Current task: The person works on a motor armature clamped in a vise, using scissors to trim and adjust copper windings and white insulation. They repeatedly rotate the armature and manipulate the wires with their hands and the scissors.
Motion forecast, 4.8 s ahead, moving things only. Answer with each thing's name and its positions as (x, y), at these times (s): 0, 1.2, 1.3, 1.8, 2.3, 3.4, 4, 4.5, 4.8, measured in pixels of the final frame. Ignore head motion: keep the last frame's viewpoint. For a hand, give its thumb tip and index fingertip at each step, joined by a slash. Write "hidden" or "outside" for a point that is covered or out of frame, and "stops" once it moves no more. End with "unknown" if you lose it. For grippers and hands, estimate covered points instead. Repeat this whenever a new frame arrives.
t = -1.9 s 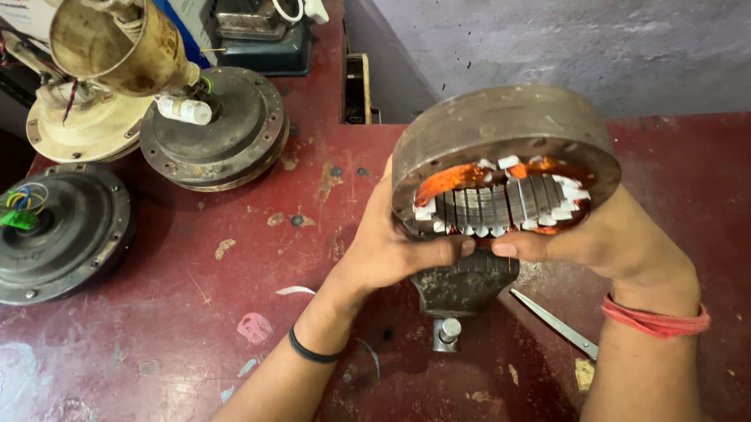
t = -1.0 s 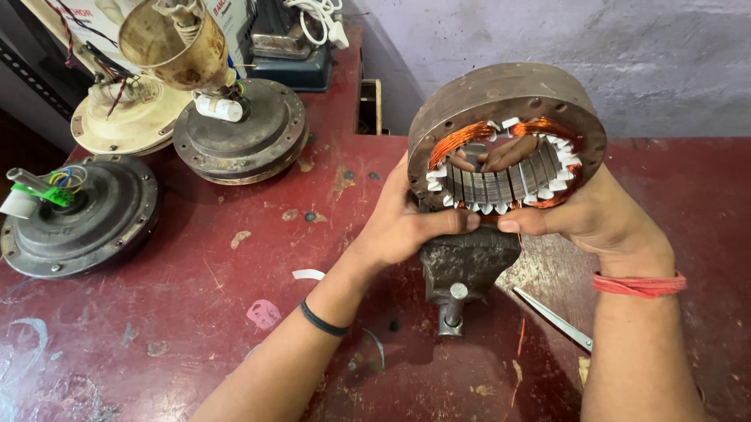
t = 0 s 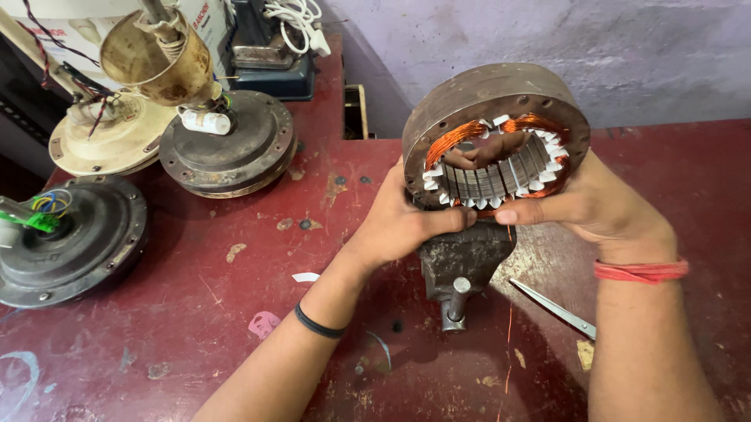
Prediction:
thin copper wire strand: (510, 322) (510, 322) (510, 322) (514, 216) (510, 265) (498, 250) (494, 214) (495, 292) (490, 298)
left hand: (469, 219)/(467, 170) (470, 221)/(468, 177) (470, 221)/(468, 177) (472, 220)/(470, 175) (467, 222)/(465, 179) (471, 210)/(460, 138) (465, 207)/(467, 159) (476, 207)/(458, 143) (455, 231)/(442, 180)
right hand: (507, 219)/(491, 148) (541, 389)/(541, 379) (544, 395)/(546, 384) (514, 235)/(521, 223) (500, 330)/(502, 322) (537, 400)/(538, 383) (511, 225)/(509, 223) (523, 379)/(517, 378) (511, 390)/(505, 393)

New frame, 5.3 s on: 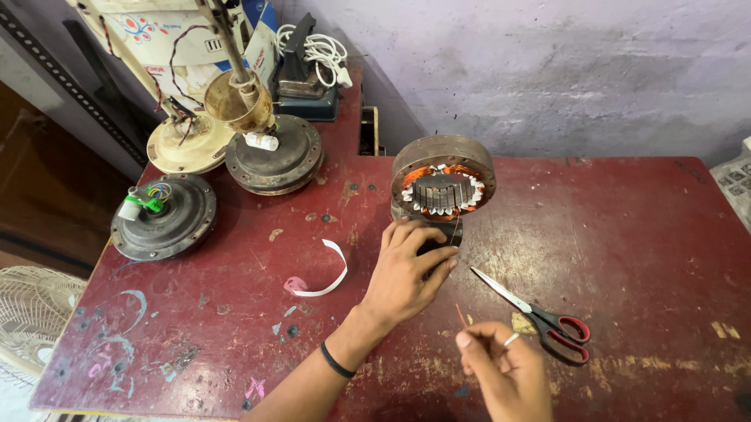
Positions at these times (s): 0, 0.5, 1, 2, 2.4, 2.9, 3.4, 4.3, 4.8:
thin copper wire strand: (458, 307) (453, 195) (443, 183) (462, 227) (461, 225) (454, 225) (442, 291) stops
left hand: (453, 264)/(455, 251) (418, 233)/(413, 210) (398, 130)/(438, 170) (410, 210)/(426, 183) (436, 220)/(436, 181) (439, 225)/(439, 183) (437, 224)/(438, 180) (434, 226)/(432, 179) (433, 226)/(434, 186)
right hand: (463, 337)/(461, 338) (470, 197)/(477, 203) (453, 181)/(460, 191) (461, 237)/(458, 240) (457, 234)/(456, 236) (450, 236)/(457, 231) (448, 215)/(462, 163) (448, 218)/(453, 182) (451, 221)/(452, 184)

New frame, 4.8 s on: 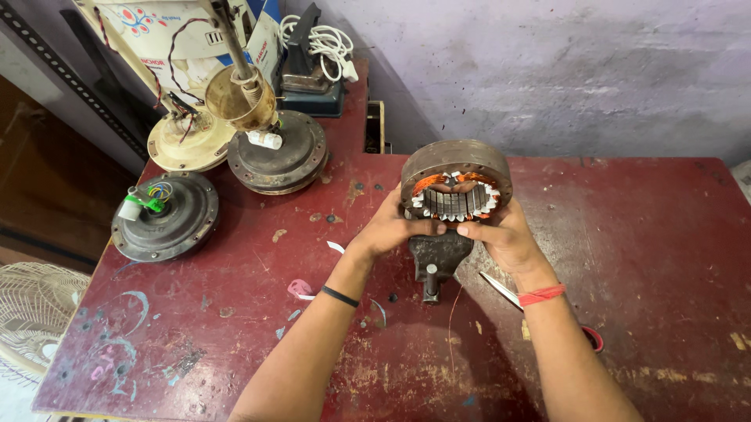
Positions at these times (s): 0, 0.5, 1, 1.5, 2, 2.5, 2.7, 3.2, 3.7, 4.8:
thin copper wire strand: (452, 311) (452, 311) (452, 311) (452, 311) (473, 231) (474, 232) (459, 310) (456, 291) (457, 282) (455, 311)
right hand: (461, 228)/(462, 189) (461, 227)/(464, 188) (463, 223)/(465, 185) (467, 231)/(465, 185) (468, 233)/(482, 218) (475, 230)/(479, 231) (475, 241)/(476, 242) (466, 345)/(467, 342) (472, 226)/(470, 220) (462, 227)/(467, 167)

